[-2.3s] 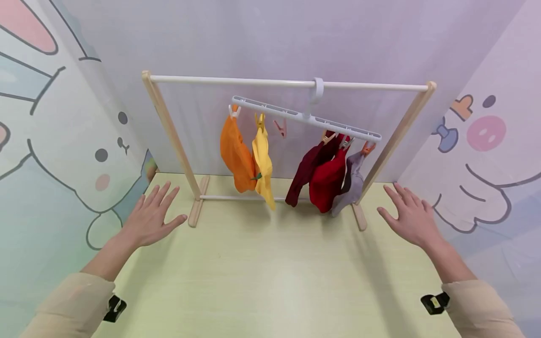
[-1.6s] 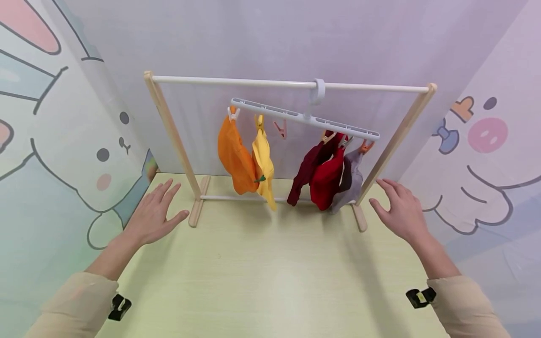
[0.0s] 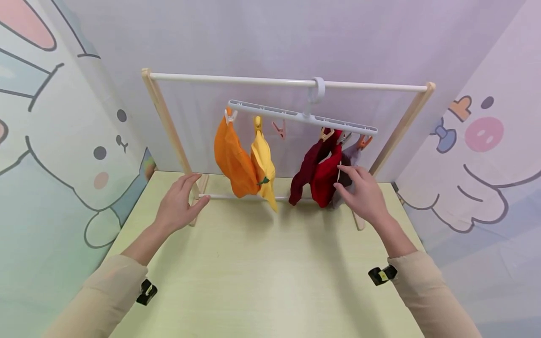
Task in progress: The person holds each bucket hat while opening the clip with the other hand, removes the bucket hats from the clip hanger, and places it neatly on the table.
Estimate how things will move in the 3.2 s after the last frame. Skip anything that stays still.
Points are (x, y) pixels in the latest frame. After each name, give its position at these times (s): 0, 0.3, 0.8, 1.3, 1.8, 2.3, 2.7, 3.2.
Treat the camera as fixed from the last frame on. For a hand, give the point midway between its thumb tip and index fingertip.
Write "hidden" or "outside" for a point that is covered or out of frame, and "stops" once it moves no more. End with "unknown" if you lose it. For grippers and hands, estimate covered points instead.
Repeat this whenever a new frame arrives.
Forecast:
left hand: (200, 188) (202, 183) (204, 176) (209, 166) (217, 159) (227, 149) (232, 144) (236, 137)
right hand: (340, 177) (333, 174) (324, 171) (308, 165) (296, 158) (285, 150) (278, 149) (268, 146)

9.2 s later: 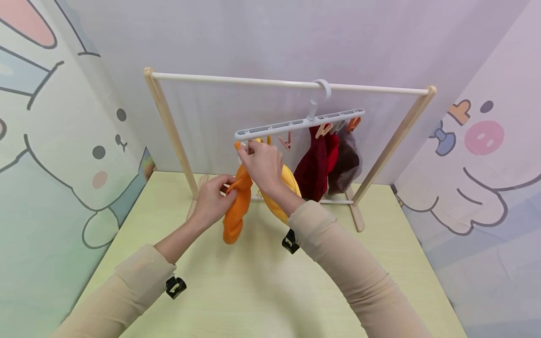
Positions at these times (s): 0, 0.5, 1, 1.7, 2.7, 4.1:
orange bucket hat: (238, 202) (236, 221) (224, 215) (207, 215) (156, 221) (141, 232)
left hand: (235, 188) (233, 194) (220, 193) (199, 193) (141, 196) (130, 202)

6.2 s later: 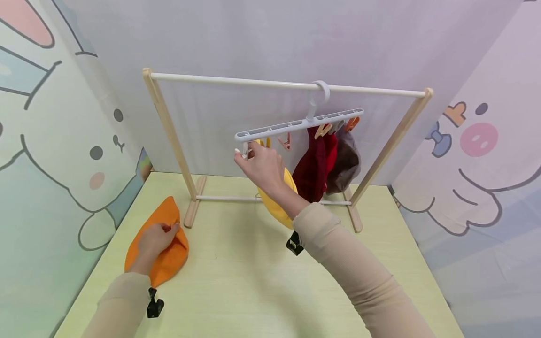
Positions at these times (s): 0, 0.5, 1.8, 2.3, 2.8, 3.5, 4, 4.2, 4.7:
orange bucket hat: (159, 243) (155, 242) (135, 244) (132, 243) (134, 244) (135, 243) stops
left hand: (171, 232) (176, 232) (161, 242) (157, 242) (156, 244) (159, 238) (171, 228) (180, 223) (201, 206)

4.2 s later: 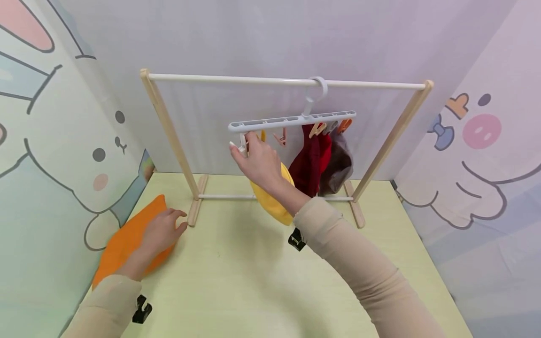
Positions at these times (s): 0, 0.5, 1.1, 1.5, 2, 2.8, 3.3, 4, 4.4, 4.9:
yellow bucket hat: (270, 194) (270, 194) (270, 194) (270, 194) (270, 194) (270, 194) (270, 194) (270, 194) (276, 179) (277, 173)
left hand: (182, 222) (201, 205) (219, 195) (222, 187) (231, 185) (243, 185) (255, 182) (272, 177) (274, 175) (274, 168)
right hand: (235, 146) (237, 144) (241, 145) (244, 149) (251, 154) (280, 150) (291, 153) (298, 156) unknown

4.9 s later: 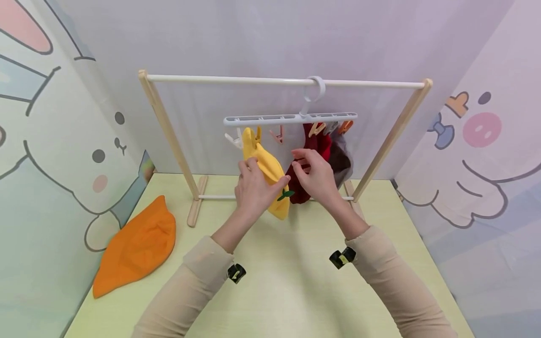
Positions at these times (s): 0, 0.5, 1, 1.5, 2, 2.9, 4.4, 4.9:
yellow bucket hat: (267, 173) (266, 168) (262, 168) (261, 173) (261, 178) (258, 184) (261, 190) (262, 191)
left hand: (271, 168) (267, 169) (261, 170) (260, 171) (259, 176) (256, 180) (262, 185) (263, 186)
right hand: (294, 159) (298, 159) (296, 158) (295, 158) (289, 155) (274, 144) (261, 142) (261, 139)

